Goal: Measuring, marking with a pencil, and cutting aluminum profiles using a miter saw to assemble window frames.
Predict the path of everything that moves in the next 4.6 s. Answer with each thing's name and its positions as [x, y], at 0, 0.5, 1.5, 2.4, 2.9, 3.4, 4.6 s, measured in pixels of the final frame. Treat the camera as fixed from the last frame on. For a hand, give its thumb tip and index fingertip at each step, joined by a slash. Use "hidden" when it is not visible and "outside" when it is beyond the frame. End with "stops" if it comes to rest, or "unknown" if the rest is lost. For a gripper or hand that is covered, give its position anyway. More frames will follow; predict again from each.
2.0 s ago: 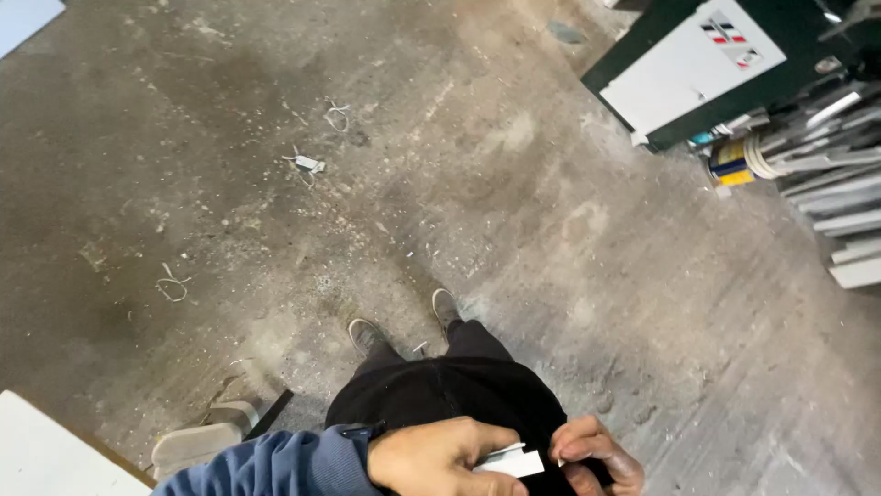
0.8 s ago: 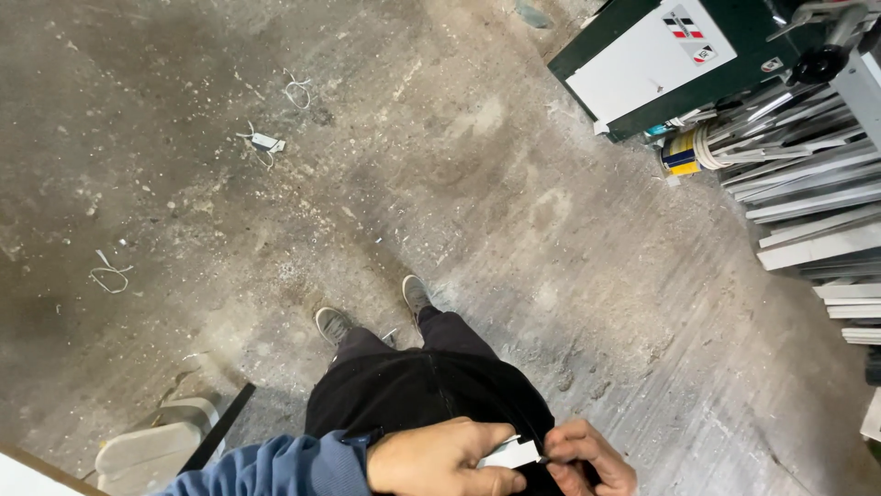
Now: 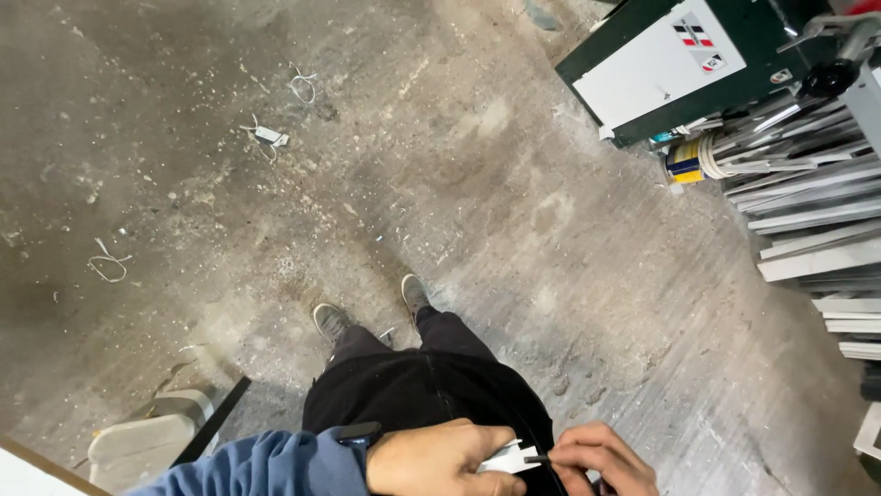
thin white aluminum strip: [505, 460] [503, 457] [478, 391] [479, 379] [478, 382] [478, 380] [462, 384]
small dark metal file: [552, 462] [548, 460] hidden hidden [519, 346] [524, 341] [519, 319]
left hand: [513, 491]/[499, 472] [514, 484]/[500, 464] [482, 361]/[489, 394] [470, 342]/[491, 395] [472, 344]/[492, 403] [473, 343]/[490, 399] [470, 358]/[488, 362]
right hand: [554, 453]/[558, 449] [549, 453]/[553, 449] [525, 373]/[510, 355] [514, 347]/[519, 346] [513, 344]/[520, 341] [520, 337]/[532, 334] [501, 363]/[481, 349]

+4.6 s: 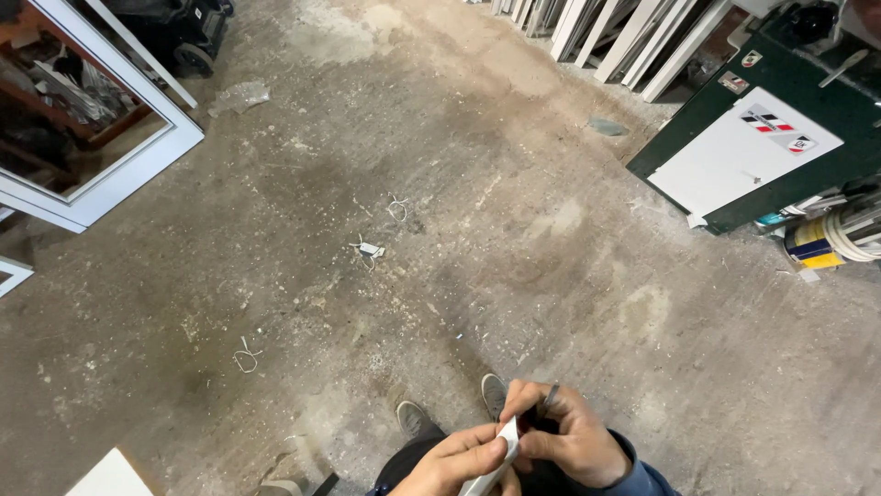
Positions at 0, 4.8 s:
thin white aluminum strip: [493, 464] outside
left hand: [499, 438]/[520, 447] outside

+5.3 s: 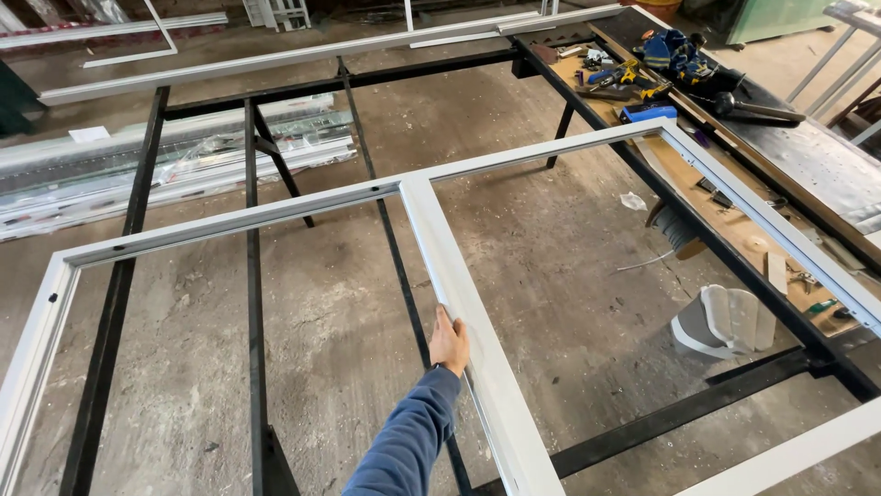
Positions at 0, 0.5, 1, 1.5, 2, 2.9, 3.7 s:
thin white aluminum strip: [452, 331] [443, 355] [438, 336] [435, 329] [431, 327] [435, 324] [440, 325]
left hand: [459, 321]/[439, 304] [446, 331]/[427, 316] [436, 326]/[421, 314] [441, 320]/[425, 309] [440, 321]/[422, 309] [445, 318]/[427, 307] [445, 319]/[428, 307]

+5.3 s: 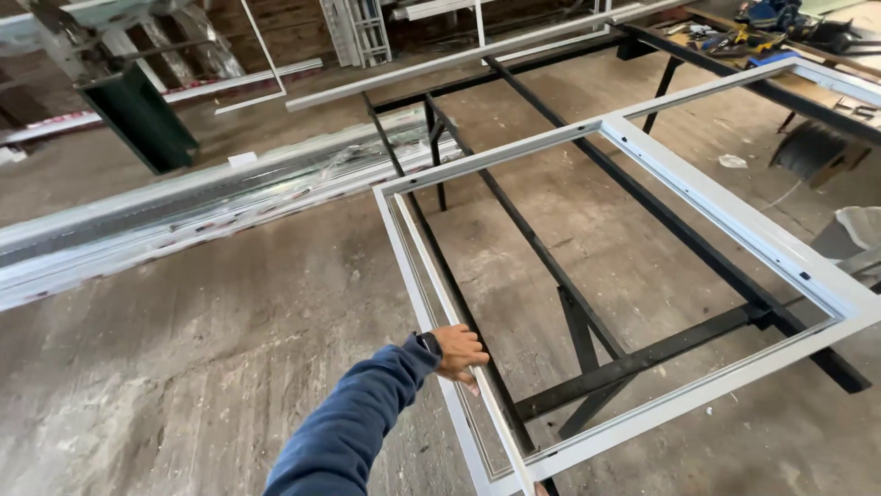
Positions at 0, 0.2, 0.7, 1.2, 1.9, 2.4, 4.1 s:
thin white aluminum strip: [458, 335] [442, 335] [427, 353] [407, 365] [396, 343] [404, 339] [722, 156]
left hand: [476, 397]/[477, 363] [456, 387]/[463, 360] [448, 404]/[447, 377] [430, 412]/[425, 389] [412, 397]/[416, 384] [414, 395]/[423, 377] [714, 182]/[697, 168]

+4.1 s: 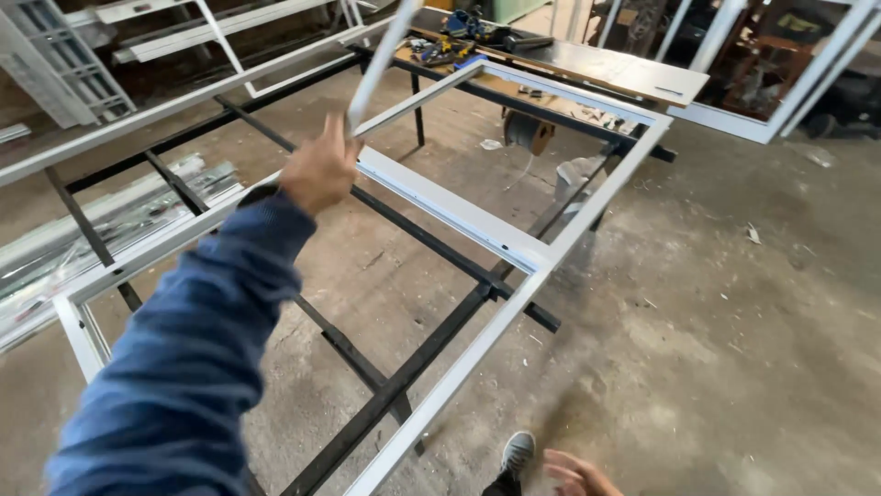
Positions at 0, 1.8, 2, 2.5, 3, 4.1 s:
thin white aluminum strip: [355, 117] [408, 276] [401, 264] [398, 255] stops
left hand: [357, 142]/[344, 133] [386, 239]/[363, 240] [374, 243]/[354, 247] [373, 236]/[355, 240] [375, 234]/[358, 238] [364, 234]/[360, 240]

